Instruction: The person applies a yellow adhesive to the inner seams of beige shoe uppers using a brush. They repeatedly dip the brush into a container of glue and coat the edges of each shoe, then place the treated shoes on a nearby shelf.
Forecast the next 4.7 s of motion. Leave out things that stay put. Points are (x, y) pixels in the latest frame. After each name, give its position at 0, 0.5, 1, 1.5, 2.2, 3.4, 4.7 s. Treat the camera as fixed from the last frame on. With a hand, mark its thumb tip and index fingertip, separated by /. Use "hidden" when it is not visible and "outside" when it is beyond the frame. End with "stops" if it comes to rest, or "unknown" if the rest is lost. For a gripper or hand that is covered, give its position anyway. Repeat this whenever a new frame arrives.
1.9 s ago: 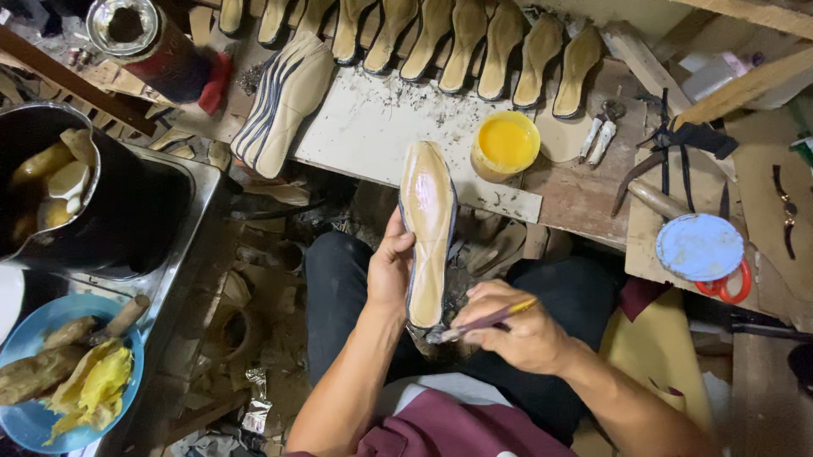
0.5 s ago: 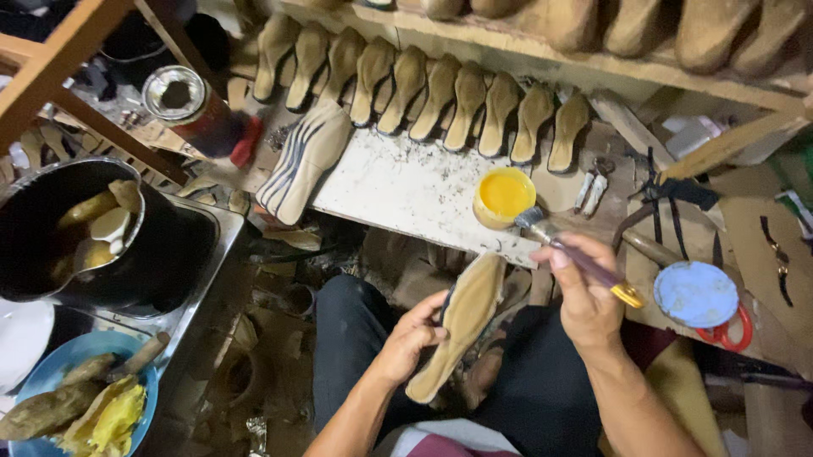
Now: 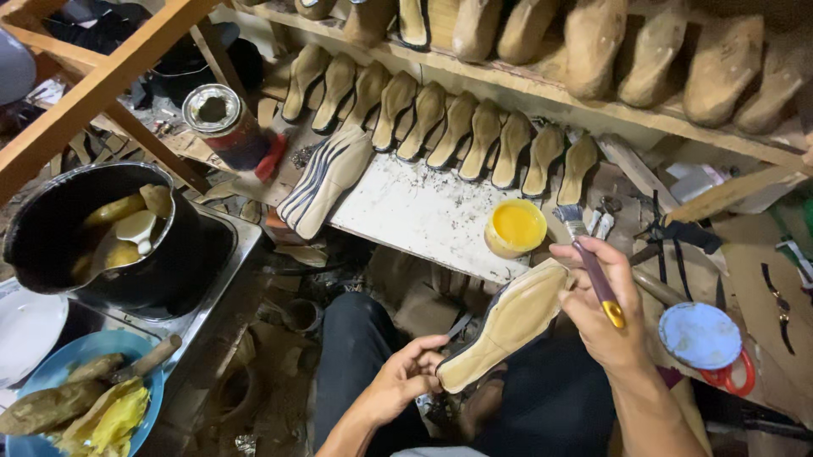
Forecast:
purple brush with yellow tip: (592, 267) (583, 305) (525, 392) (505, 395) (504, 390) (544, 284) (545, 210)
beige shoe insole with dark edging: (506, 324) (446, 201) (452, 10) (451, 15) (444, 54) stops
stack of beige insoles: (325, 182) (325, 182) (325, 182) (325, 182) (331, 168) (467, 320) (430, 334)
left hand: (436, 384)/(446, 343) (417, 290)/(418, 266) (427, 59)/(440, 46) (415, 57)/(426, 58) (335, 206)/(297, 171) (471, 378)/(465, 320) (426, 347)/(435, 324)
right hand: (562, 292)/(581, 243) (560, 322)/(583, 287) (506, 400)/(522, 367) (486, 403)/(500, 368) (490, 403)/(500, 371) (500, 314)/(553, 265) (531, 218)/(540, 218)

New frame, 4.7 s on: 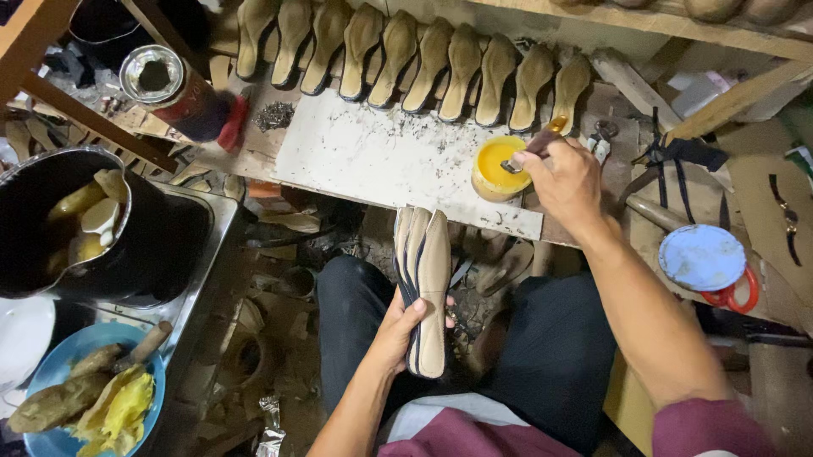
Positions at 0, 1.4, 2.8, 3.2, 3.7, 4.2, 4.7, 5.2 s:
purple brush with yellow tip: (535, 145) (480, 254) (539, 176) (520, 202) (521, 214) (541, 144) (518, 156) (538, 192)
stack of beige insoles: (423, 289) (438, 271) (414, 284) (433, 281) (438, 271) (403, 263) (386, 255) (406, 245)
beige shoe insole with dark edging: (433, 292) (450, 274) (425, 286) (444, 286) (451, 275) (417, 266) (401, 262) (421, 248)
left hand: (423, 301)/(432, 277) (416, 267)/(461, 269) (404, 295)/(424, 280) (420, 295)/(447, 283) (430, 281)/(447, 261) (401, 271)/(412, 257) (384, 271)/(406, 266) (406, 256)/(415, 238)
right hand: (521, 156)/(531, 154) (466, 274)/(464, 266) (523, 187)/(520, 177) (500, 214)/(498, 206) (497, 230)/(496, 221) (524, 154)/(530, 151) (509, 163)/(518, 160) (522, 203)/(516, 196)

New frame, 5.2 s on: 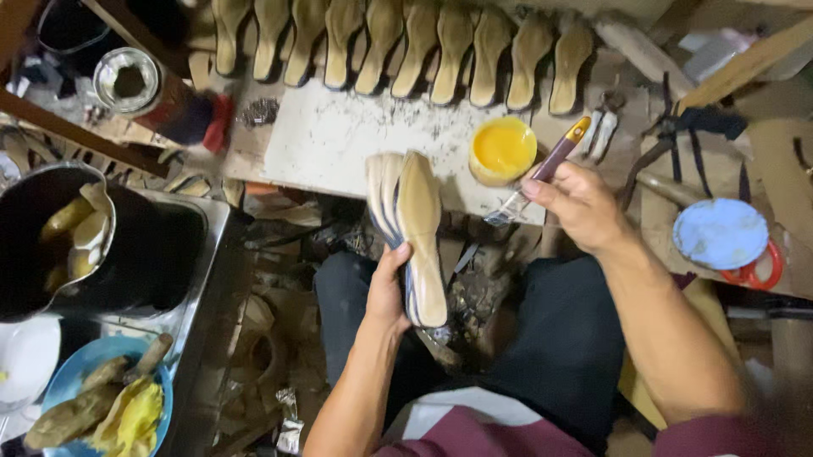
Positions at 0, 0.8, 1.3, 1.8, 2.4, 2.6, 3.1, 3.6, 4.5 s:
purple brush with yellow tip: (540, 173) (507, 282) (470, 334) (506, 332) (500, 241) (456, 304) (474, 287) (476, 278) outside
stack of beige insoles: (405, 237) (406, 232) (401, 236) (409, 243) (422, 281) (390, 263) (371, 229) (366, 233) (384, 246)
beige shoe insole with dark edging: (422, 239) (430, 234) (421, 234) (428, 243) (442, 287) (409, 270) (411, 235) (411, 237) outside
left hand: (406, 248)/(415, 228) (417, 245)/(414, 213) (412, 245)/(409, 216) (418, 255)/(416, 224) (423, 300)/(435, 273) (391, 284)/(405, 267) (402, 252)/(389, 220) (404, 252)/(382, 223) (392, 259)/(397, 241)
right hand: (523, 186)/(517, 178) (485, 297)/(486, 281) (463, 343)/(455, 326) (486, 344)/(484, 325) (475, 245)/(476, 233) (451, 316)/(451, 302) (465, 305)/(472, 268) (457, 300)/(467, 255) outside

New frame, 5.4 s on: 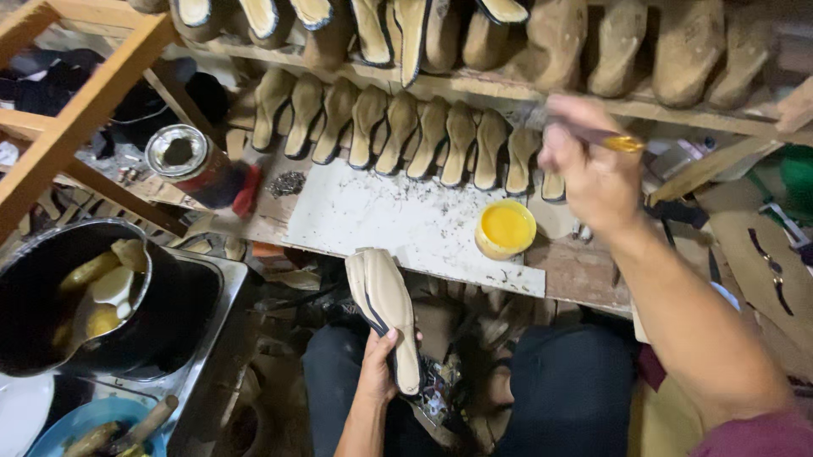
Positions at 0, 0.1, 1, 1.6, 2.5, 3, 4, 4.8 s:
purple brush with yellow tip: (582, 129) (574, 176) (541, 224) (506, 269) (480, 394) (532, 213) (512, 301) (485, 358)
stack of beige insoles: (386, 317) (386, 320) (428, 336) (453, 337) (415, 310) (421, 329) (444, 336) (422, 305)
beige shoe insole with dark edging: (394, 320) (393, 323) (436, 339) (463, 345) (428, 310) (434, 331) (452, 339) (444, 306)
left hand: (393, 331)/(400, 315) (393, 334)/(401, 313) (426, 349)/(437, 326) (451, 356)/(460, 326) (425, 323)/(417, 289) (425, 344)/(428, 308) (436, 350)/(453, 324) (440, 322)/(432, 289)
right hand: (549, 138)/(552, 115) (540, 184)/(537, 169) (528, 232)/(523, 236) (483, 282)/(482, 274) (481, 402)/(485, 387) (517, 222)/(524, 218) (495, 316)/(493, 310) (469, 372)/(471, 359)

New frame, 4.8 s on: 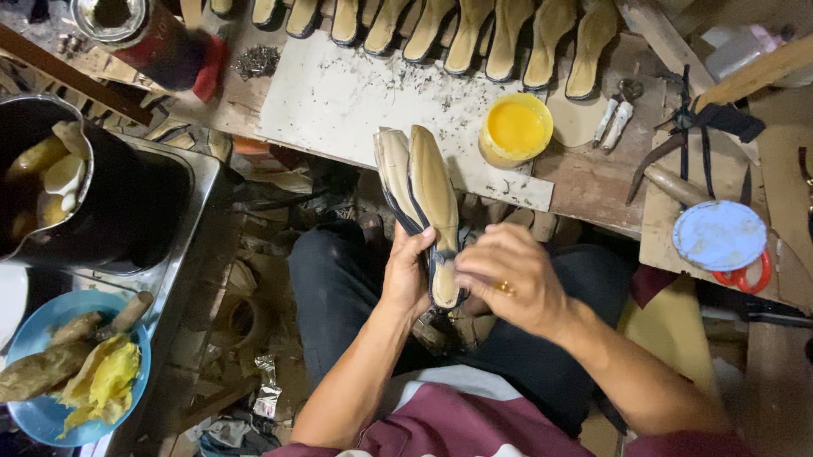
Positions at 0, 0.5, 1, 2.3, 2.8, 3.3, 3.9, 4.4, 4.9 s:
purple brush with yellow tip: (473, 272) (481, 313) (517, 298) (535, 235) (565, 239) (509, 268) (550, 257) outside outside
stack of beige insoles: (413, 213) (404, 212) (407, 213) (450, 243) (418, 225) (383, 210) (392, 206) (391, 235) (390, 243)
beige shoe insole with dark edging: (436, 216) (429, 213) (435, 215) (471, 252) (444, 234) (418, 205) (444, 180) outside outside
left hand: (430, 232)/(425, 197) (425, 229)/(415, 190) (427, 235)/(422, 195) (460, 276)/(466, 235) (431, 256)/(433, 215) (428, 227)/(408, 191) (404, 226)/(412, 194) (399, 247)/(407, 220) (394, 248)/(406, 224)
right hand: (454, 284)/(457, 271) (477, 321)/(473, 301) (483, 298)/(490, 281) (506, 244)/(509, 229) (537, 246)/(538, 233) (484, 287)/(502, 245) (515, 267)/(538, 226) outside outside

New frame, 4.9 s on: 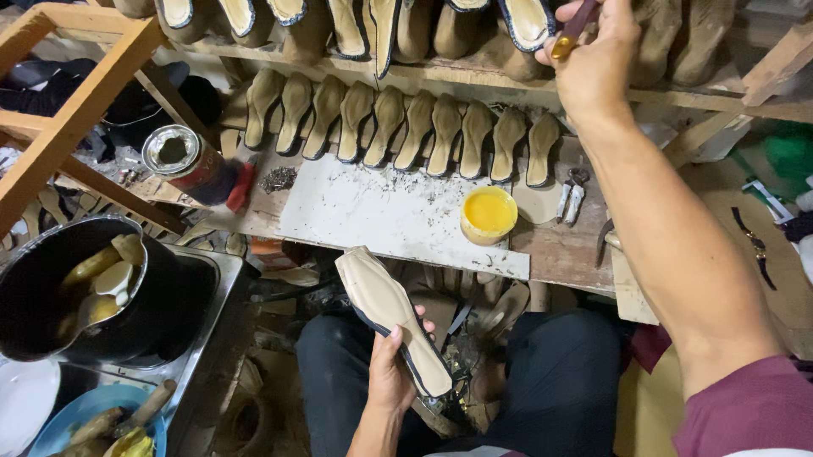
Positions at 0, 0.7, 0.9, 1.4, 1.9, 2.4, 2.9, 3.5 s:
purple brush with yellow tip: (581, 19) (596, 60) (600, 123) (518, 190) (525, 211) (509, 240) (474, 307) hidden
stack of beige insoles: (394, 321) (402, 321) (407, 320) (418, 319) (430, 324) (457, 333) (441, 312) (414, 299)
beige shoe insole with dark edging: (525, 19) (538, 31) (538, 31) hidden hidden hidden hidden hidden
left hand: (397, 325)/(407, 303) (401, 323)/(412, 304) (403, 323)/(417, 305) (411, 320)/(429, 302) (423, 330)/(440, 311) (450, 342)/(458, 306) (413, 308)/(443, 294) (409, 308)/(419, 281)
right hand: (560, 31)/(571, 3) (580, 53)/(595, 23) (570, 123)/(567, 104) (503, 199)/(513, 196) (509, 223)/(513, 224) (483, 252)/(487, 243) (463, 327)/(464, 319) (484, 355)/(484, 341)

